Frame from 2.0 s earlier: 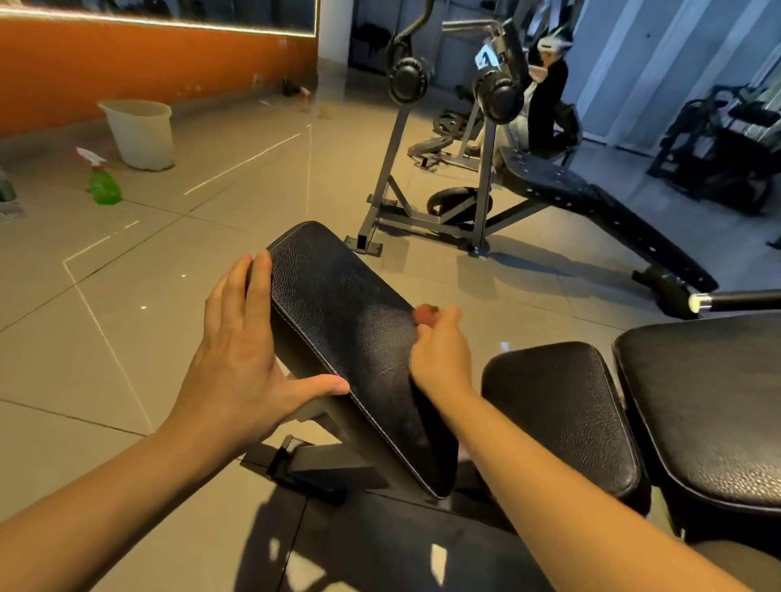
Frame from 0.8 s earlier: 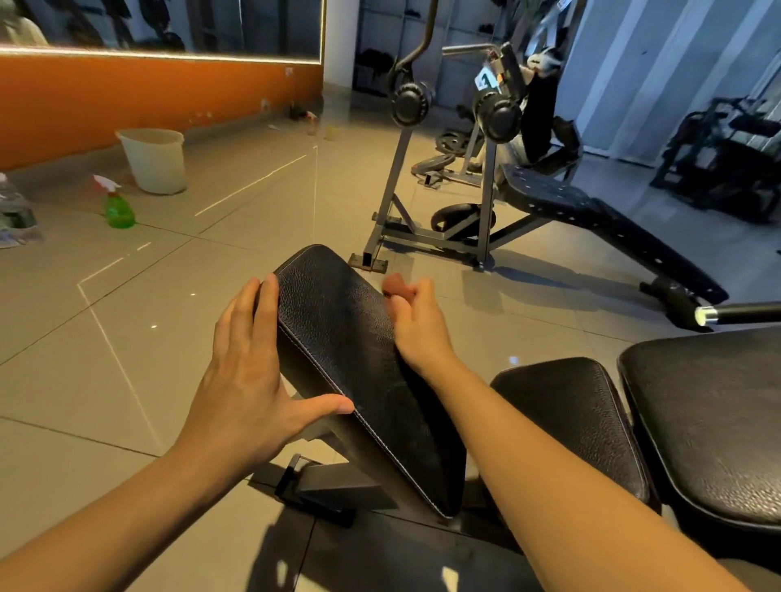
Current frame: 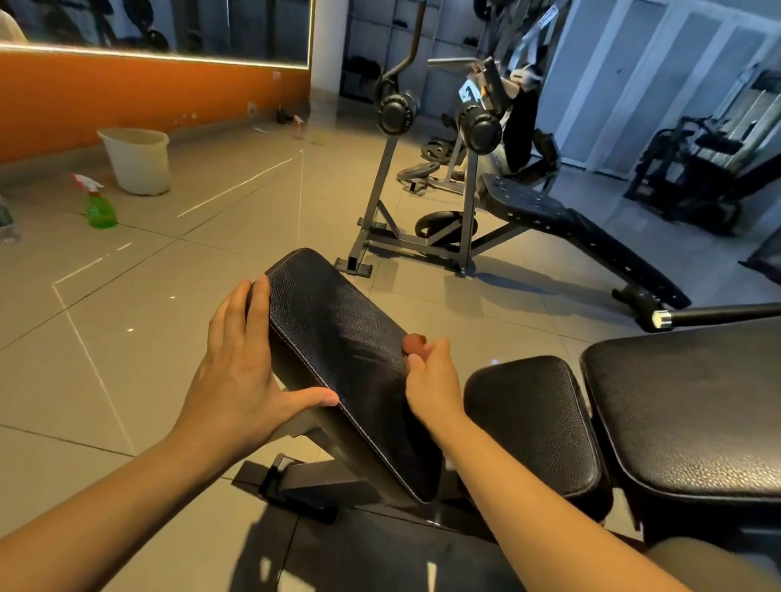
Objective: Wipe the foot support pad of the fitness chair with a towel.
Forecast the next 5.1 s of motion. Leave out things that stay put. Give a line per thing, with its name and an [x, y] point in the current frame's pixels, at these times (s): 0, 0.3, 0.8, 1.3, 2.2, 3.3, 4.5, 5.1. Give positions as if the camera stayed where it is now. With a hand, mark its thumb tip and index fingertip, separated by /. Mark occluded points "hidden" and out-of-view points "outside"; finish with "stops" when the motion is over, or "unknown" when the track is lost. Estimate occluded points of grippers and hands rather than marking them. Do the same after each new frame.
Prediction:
reddish-brown towel: [415, 345] [405, 318] [378, 323] [339, 288] [434, 384] [439, 353] [393, 334] [353, 342]
right hand: [416, 356]/[420, 350] [421, 306]/[403, 308] [380, 311]/[385, 314] [350, 280]/[353, 281] [445, 381]/[454, 377] [443, 343]/[448, 340] [402, 311]/[399, 325] [355, 302]/[358, 318]

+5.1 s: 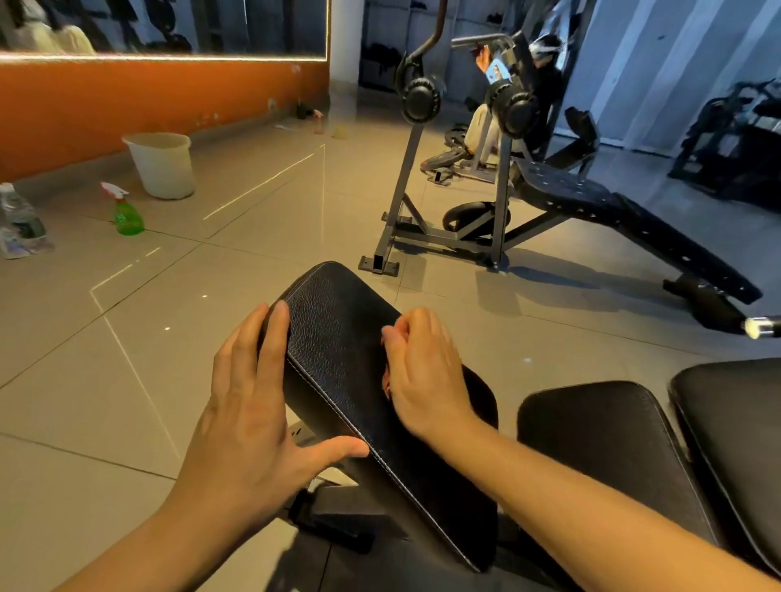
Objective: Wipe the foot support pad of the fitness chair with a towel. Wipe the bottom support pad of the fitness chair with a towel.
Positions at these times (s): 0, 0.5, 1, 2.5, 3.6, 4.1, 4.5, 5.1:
reddish-brown towel: [387, 372] [431, 297] [514, 369] [267, 238] [137, 279] [241, 209] [273, 184] [258, 155]
left hand: [373, 445]/[286, 300] [372, 443]/[287, 298] [621, 321]/[492, 268] [260, 232]/[304, 215] [117, 178]/[217, 247] [239, 177]/[259, 142] [269, 174]/[289, 159] [240, 142]/[265, 145]
right hand: [389, 325]/[392, 342] [449, 246]/[447, 261] [494, 243]/[462, 284] [300, 207]/[294, 226] [144, 237]/[168, 242] [248, 198]/[257, 216] [273, 165]/[306, 170] [260, 163]/[258, 167]

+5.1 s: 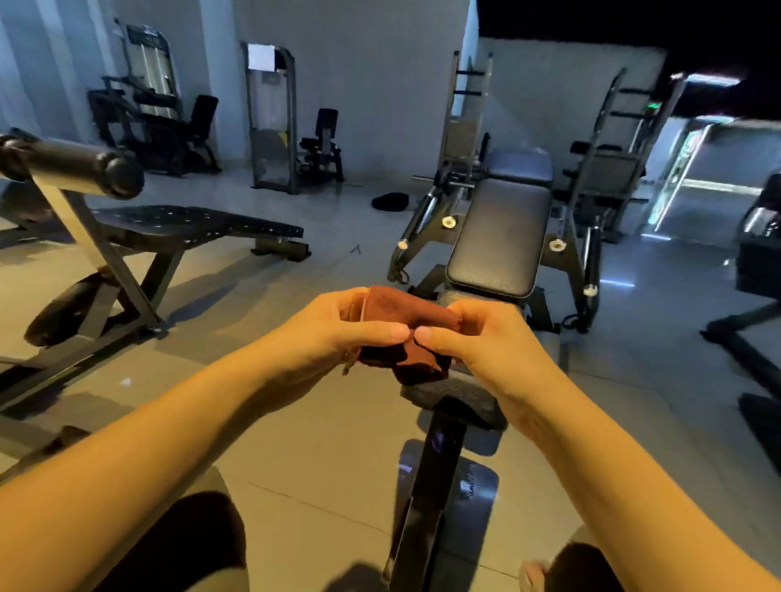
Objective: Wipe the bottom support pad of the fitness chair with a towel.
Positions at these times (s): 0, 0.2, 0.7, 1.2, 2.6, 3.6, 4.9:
reddish-brown towel: [406, 330] [387, 349] [361, 357] [377, 375] [391, 362] [393, 357] [397, 364]
left hand: [406, 331]/[421, 314] [382, 345]/[394, 328] [362, 333]/[362, 335] [384, 359]/[382, 351] [406, 358]/[397, 348] [405, 366]/[399, 355] [405, 365]/[403, 357]
right hand: [420, 332]/[425, 334] [399, 342]/[402, 338] [387, 342]/[387, 346] [435, 351]/[455, 337] [450, 351]/[467, 352] stops

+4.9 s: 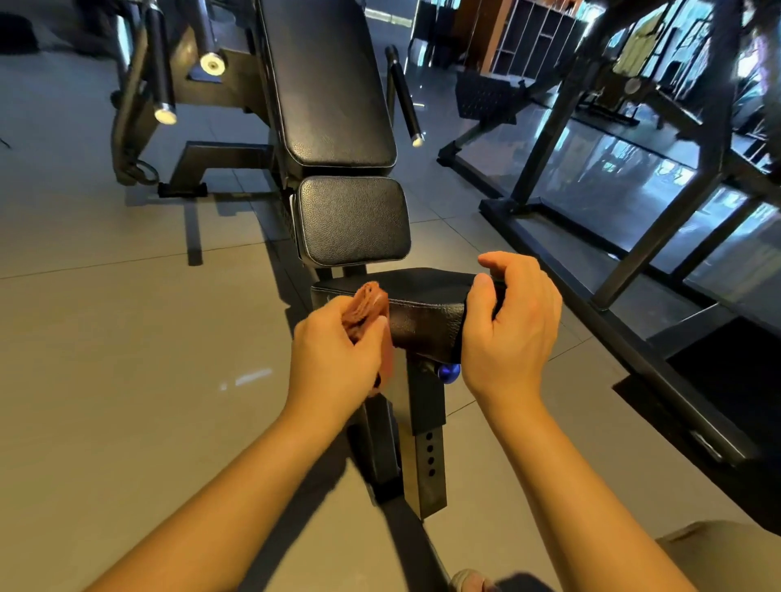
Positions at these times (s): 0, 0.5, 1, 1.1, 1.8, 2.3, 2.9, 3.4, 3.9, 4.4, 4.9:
reddish-brown towel: [372, 320] [363, 313] [416, 316] [377, 312] [404, 314] [411, 314] [350, 323] [366, 327] [371, 325] [378, 305] [388, 303]
left hand: [381, 316]/[380, 307] [379, 314]/[379, 305] [425, 325]/[419, 317] [386, 321]/[382, 318] [421, 324]/[413, 313] [429, 317]/[422, 310] [362, 316]/[362, 311] [372, 318]/[373, 316] [383, 312]/[377, 308] [393, 312]/[388, 291] [397, 313]/[394, 292]

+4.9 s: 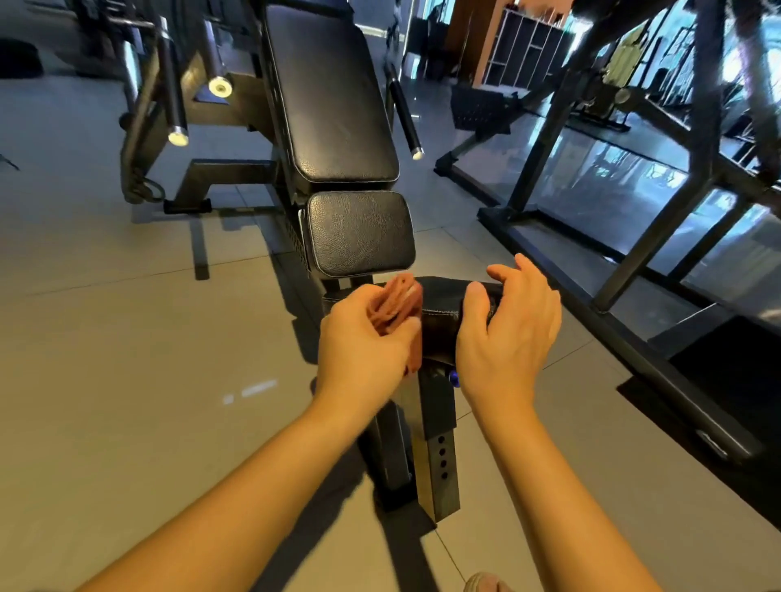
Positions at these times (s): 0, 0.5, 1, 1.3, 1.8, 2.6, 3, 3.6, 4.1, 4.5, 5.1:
reddish-brown towel: [402, 311] [377, 324] [369, 321] [344, 310] [353, 308] [353, 315] [356, 322] [312, 307] [316, 309] [316, 319] [350, 322]
left hand: [411, 320]/[407, 301] [387, 326]/[374, 307] [362, 321]/[371, 278] [334, 311]/[329, 266] [370, 321]/[351, 279] [365, 322]/[350, 290] [371, 330]/[354, 299] [328, 310]/[312, 294] [329, 315]/[317, 297] [332, 318]/[319, 306] [363, 320]/[346, 302]
right hand: [481, 285]/[487, 273] [473, 287]/[491, 276] [474, 294]/[486, 284] [443, 303]/[468, 288] [421, 321]/[454, 294] [422, 319]/[454, 295] [424, 320]/[463, 289] stops

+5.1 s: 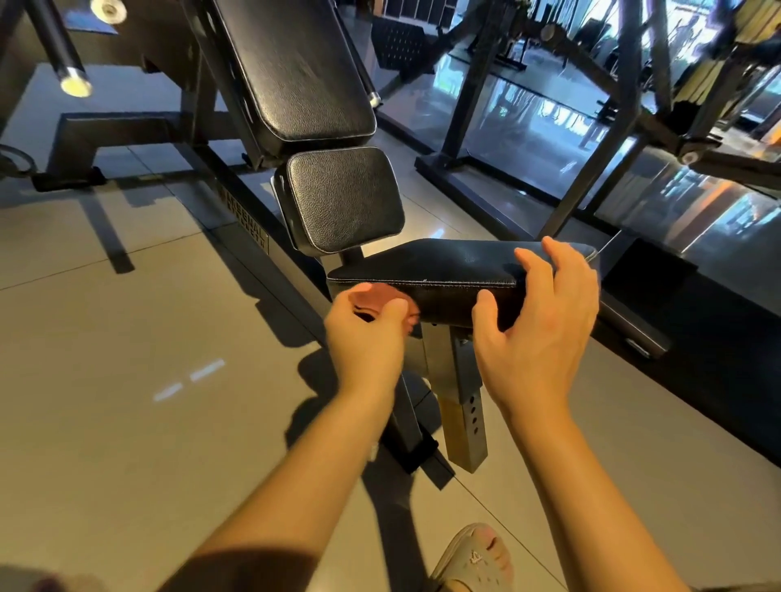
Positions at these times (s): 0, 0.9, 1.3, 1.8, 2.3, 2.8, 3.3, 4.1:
reddish-brown towel: [386, 303] [370, 303] [339, 294] [348, 298] [341, 295] [334, 301] [334, 287] [346, 284]
left hand: [401, 299]/[375, 281] [388, 301]/[366, 285] [365, 290]/[342, 280] [371, 302]/[354, 283] [364, 305]/[347, 281] [350, 306]/[338, 289] [354, 297]/[340, 274] [364, 295]/[355, 268]

